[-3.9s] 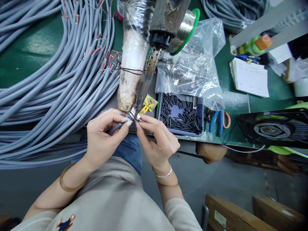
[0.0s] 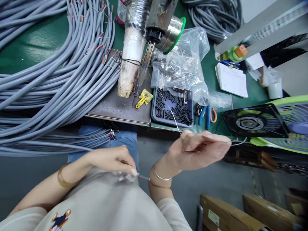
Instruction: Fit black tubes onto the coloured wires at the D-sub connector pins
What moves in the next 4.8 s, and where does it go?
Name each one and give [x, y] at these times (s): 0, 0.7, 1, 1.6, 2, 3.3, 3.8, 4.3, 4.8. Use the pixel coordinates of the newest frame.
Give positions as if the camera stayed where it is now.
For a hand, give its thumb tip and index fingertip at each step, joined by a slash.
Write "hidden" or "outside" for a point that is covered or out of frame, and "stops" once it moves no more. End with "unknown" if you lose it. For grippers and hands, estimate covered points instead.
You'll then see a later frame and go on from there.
grey cable with coloured wire ends: [131, 173] [118, 124] [119, 123] [123, 124] [123, 125] [123, 127] [124, 128] stops
thin piece of solder wire: [174, 119] [146, 109] [145, 109] [147, 109] [148, 109] hidden hidden hidden hidden
left hand: [142, 178]/[127, 178] [123, 126]/[122, 125] [125, 126]/[122, 124] [127, 126]/[124, 126] [128, 127]/[129, 122] [128, 128]/[128, 130] stops
right hand: [221, 139]/[196, 138] [126, 122]/[126, 126] [127, 121]/[126, 125] [129, 122]/[130, 125] [130, 123]/[131, 126] [133, 124]/[129, 124] [134, 125]/[132, 127] [134, 127]/[130, 127] [134, 125]/[133, 127]

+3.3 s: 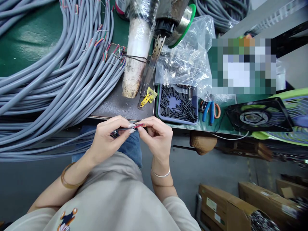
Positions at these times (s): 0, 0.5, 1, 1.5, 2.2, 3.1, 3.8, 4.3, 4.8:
grey cable with coloured wire ends: [128, 128] [130, 130] [133, 129] [131, 130] [130, 131] [131, 130] [132, 135] [130, 130] [126, 127]
left hand: [133, 129]/[133, 131] [132, 130]/[135, 132] [133, 129]/[134, 134] [133, 130]/[135, 132] [133, 131]/[134, 133] [131, 130]/[134, 134] [137, 136]/[137, 135] [136, 131]/[134, 135] [132, 127]/[132, 130]
right hand: [138, 126]/[134, 125] [140, 126]/[137, 128] [140, 128]/[135, 129] [140, 126]/[138, 129] [141, 127]/[139, 128] [139, 130]/[135, 130] [139, 130]/[141, 134] [148, 124]/[144, 129] [137, 128]/[136, 134]

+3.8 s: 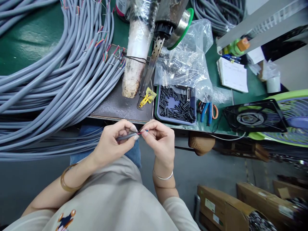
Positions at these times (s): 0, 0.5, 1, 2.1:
grey cable with coloured wire ends: [131, 135] [129, 130] [125, 127] [124, 128]
left hand: [137, 136]/[136, 134] [135, 131]/[133, 135] [131, 127]/[131, 130] [134, 128]/[132, 130]
right hand: [139, 130]/[140, 133] [147, 123]/[144, 129] [136, 128]/[135, 133] [145, 124]/[140, 126]

